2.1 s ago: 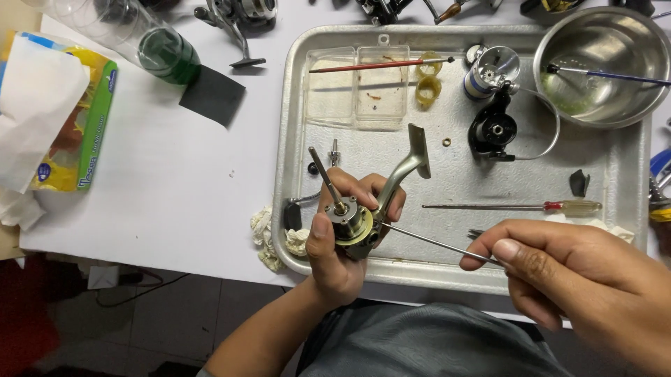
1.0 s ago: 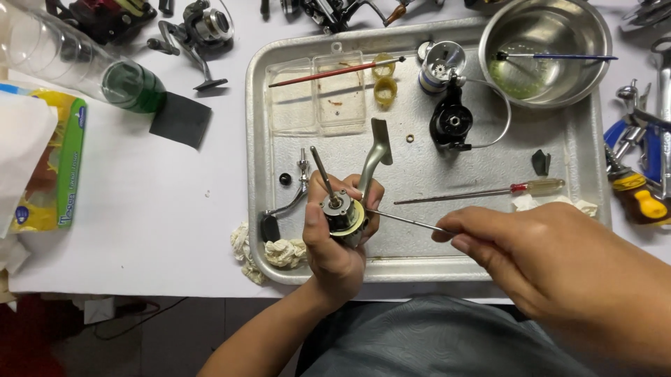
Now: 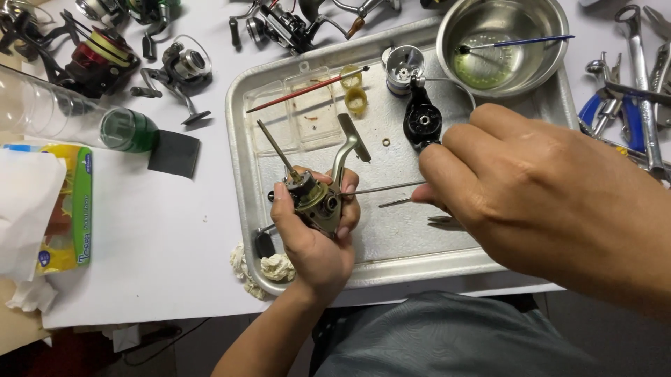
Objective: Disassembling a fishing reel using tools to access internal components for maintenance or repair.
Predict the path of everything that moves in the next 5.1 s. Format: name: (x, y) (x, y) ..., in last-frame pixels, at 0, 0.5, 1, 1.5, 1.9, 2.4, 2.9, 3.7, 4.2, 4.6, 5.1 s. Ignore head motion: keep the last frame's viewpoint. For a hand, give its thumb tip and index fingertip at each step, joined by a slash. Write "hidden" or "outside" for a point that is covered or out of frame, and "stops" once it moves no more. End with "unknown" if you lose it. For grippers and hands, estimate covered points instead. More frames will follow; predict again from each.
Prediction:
short screwdriver with red handle: (404, 185) (407, 179) (399, 177) (402, 172) (401, 176) (412, 171) (410, 175) (409, 173) (404, 170) (395, 171) (393, 174)
right hand: (415, 194)/(467, 187) (417, 188)/(471, 180) (450, 147)/(458, 167) (422, 177)/(462, 164) (426, 181)/(463, 175) (429, 191)/(458, 162) (432, 188)/(466, 169) (428, 189)/(469, 176) (426, 163)/(448, 160) (403, 158)/(432, 160) (412, 172)/(442, 167)

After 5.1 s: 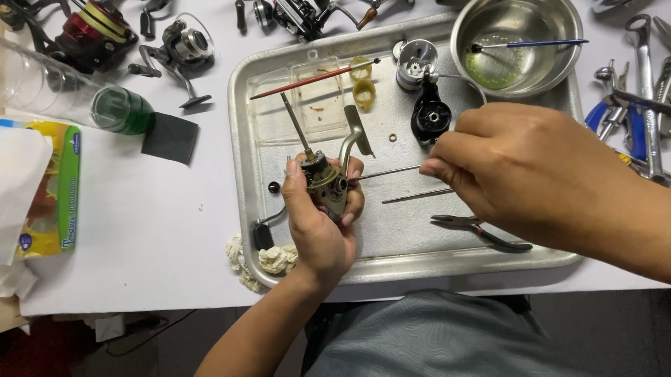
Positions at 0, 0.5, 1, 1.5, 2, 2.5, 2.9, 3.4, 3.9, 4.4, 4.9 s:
olive metal fishing reel body: (327, 184) (331, 184) (330, 182) (328, 182) (330, 181) (330, 181) (327, 180) (328, 176) (306, 169) (177, 230) (212, 218)
short screwdriver with red handle: (407, 170) (423, 168) (431, 165) (420, 168) (426, 163) (429, 166) (403, 155) (339, 168) (342, 144) (360, 140) (371, 117)
small dark screw: hidden hidden hidden hidden hidden hidden hidden hidden (359, 151) (368, 147) (375, 144)
left hand: (290, 163)/(336, 170) (297, 162)/(340, 171) (295, 159)/(340, 170) (293, 160)/(339, 168) (294, 159)/(339, 168) (294, 158)/(340, 165) (290, 158)/(345, 169) (287, 155)/(334, 160) (267, 150)/(330, 155) (123, 252)/(171, 215) (167, 225)/(205, 202)
right hand: (427, 168)/(457, 165) (446, 172)/(466, 161) (447, 185)/(474, 156) (451, 170)/(470, 169) (442, 164)/(470, 147) (440, 182)/(464, 150) (419, 170)/(431, 163) (353, 177)/(356, 160) (360, 149)/(365, 147) (379, 137)/(380, 133) (392, 129)/(394, 120)

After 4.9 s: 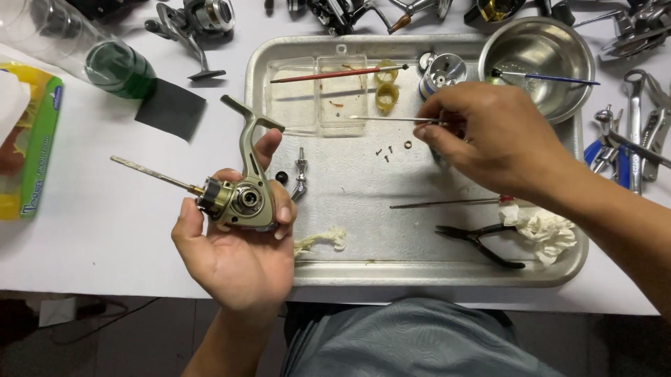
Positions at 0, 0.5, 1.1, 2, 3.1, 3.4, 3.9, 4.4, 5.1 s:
olive metal fishing reel body: (243, 199) (272, 212) (307, 201) (319, 196) (313, 187) (318, 190) (323, 190) (330, 194) (335, 193)
short screwdriver with red handle: (409, 119) (408, 211) (366, 226) (369, 241) (382, 246) stops
long screwdriver with clear and red handle: (472, 202) (472, 202) (472, 202) (472, 202) (461, 241) (452, 250) (448, 250) (445, 257) (446, 248)
left hand: (191, 201)/(241, 180) (222, 205)/(275, 191) (261, 198)/(309, 180) (295, 193)/(313, 181) (296, 184)/(308, 169) (302, 187)/(315, 171) (321, 199)/(318, 172) (332, 204)/(327, 178) (342, 206)/(335, 178)
right hand: (420, 135)/(421, 127) (455, 234)/(433, 217) (382, 249)/(379, 238) (394, 252)/(393, 249) (510, 267)/(482, 248) (490, 270)/(461, 248) (488, 271)/(458, 249) (481, 267)/(449, 270) (470, 278)/(462, 250)

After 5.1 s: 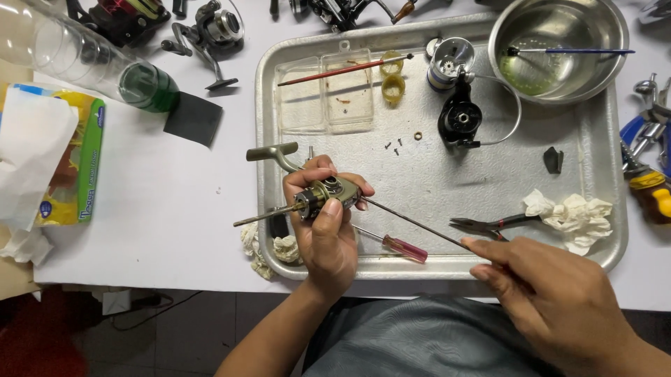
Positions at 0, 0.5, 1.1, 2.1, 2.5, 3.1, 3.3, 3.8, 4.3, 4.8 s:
olive metal fishing reel body: (329, 194) (333, 192) (338, 192) (341, 190) (343, 190) (350, 186) (350, 184) (358, 176) (319, 174) (322, 184)
long screwdriver with clear and red handle: (456, 243) (474, 228) (479, 223) (485, 213) (485, 213) (477, 206) (483, 205) (474, 194) (456, 203) (419, 209)
left hand: (336, 206)/(330, 179) (338, 199)/(331, 178) (346, 200)/(338, 179) (348, 195)/(337, 172) (351, 196)/(340, 175) (359, 191)/(346, 170) (360, 188)/(347, 168) (371, 178)/(361, 160) (320, 178)/(312, 157) (304, 189)/(321, 164)
right hand: (479, 274)/(470, 245) (493, 250)/(506, 221) (520, 240)/(523, 235) (505, 225)/(539, 229) (507, 220)/(553, 231) (494, 204)/(499, 210) (493, 204)/(501, 209) (491, 195)/(489, 193) (471, 210)/(473, 201) (433, 211)/(434, 205)

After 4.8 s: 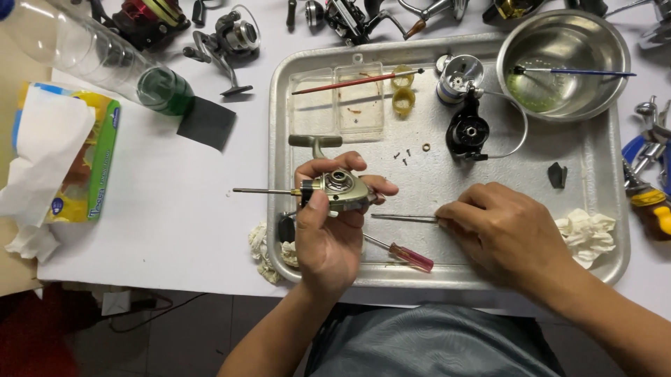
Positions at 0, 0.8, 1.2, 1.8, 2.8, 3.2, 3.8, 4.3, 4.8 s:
olive metal fishing reel body: (338, 190) (394, 217) (405, 219) (403, 213) (363, 199) (324, 203) (321, 207) (308, 199) (293, 198)
long screwdriver with clear and red handle: (428, 218) (451, 221) stops
dark curved reel rear cover: (369, 197) (420, 231) (427, 234) hidden (446, 228) (474, 193) (478, 183) (488, 172) (478, 185)
left hand: (321, 193)/(338, 170) (389, 247)/(388, 202) (399, 246)/(400, 203) (400, 236)/(399, 197) (329, 206)/(368, 179) (282, 201)/(344, 185) (278, 202)/(340, 191) (284, 205)/(320, 182) (266, 202)/(305, 181)
right hand: (440, 221)/(441, 215) (414, 244)/(425, 232) (423, 252)/(418, 244) (425, 244)/(426, 231) (449, 239)/(463, 209) (472, 205)/(483, 203) (467, 201)/(473, 198) (471, 189)/(476, 185) (513, 199)/(503, 194)

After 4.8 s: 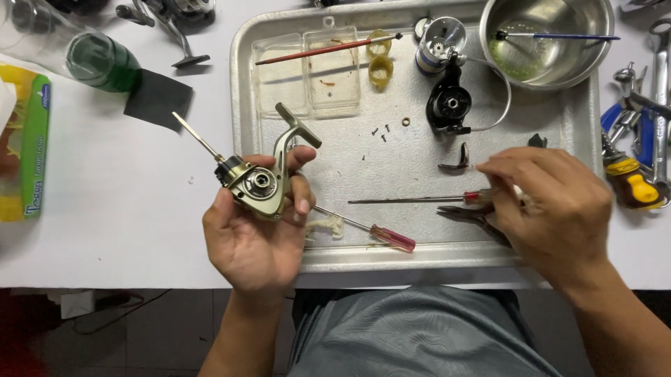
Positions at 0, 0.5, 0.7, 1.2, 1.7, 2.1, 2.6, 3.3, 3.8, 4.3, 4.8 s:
olive metal fishing reel body: (258, 185) (285, 177) (298, 167) (302, 165) (330, 166) (339, 165) (358, 156) (356, 143) (355, 132) (355, 119) (362, 102)
long screwdriver with clear and red handle: (446, 199) (451, 199) (450, 203) (493, 210) (483, 234) (489, 232) (499, 234) (556, 207) (554, 186) (597, 167) (582, 140)
left hand: (226, 191)/(270, 165) (255, 182)/(297, 161) (267, 170)/(311, 154) (273, 162)/(316, 153) (316, 171)/(349, 153) (326, 171)/(358, 155) (354, 167)/(374, 150) (350, 150)/(368, 138) (353, 136)/(367, 122) (358, 126)/(363, 108) (367, 105)/(336, 68)
right hand: (494, 174)/(484, 170) (475, 203)/(477, 191) (482, 205)/(482, 184) (562, 221)/(544, 200) (551, 248)/(519, 230) (547, 244)/(517, 229) (520, 259)/(496, 227) (530, 231)/(524, 207) (531, 202)/(549, 190) (540, 174)/(582, 164) (526, 149)/(525, 127)

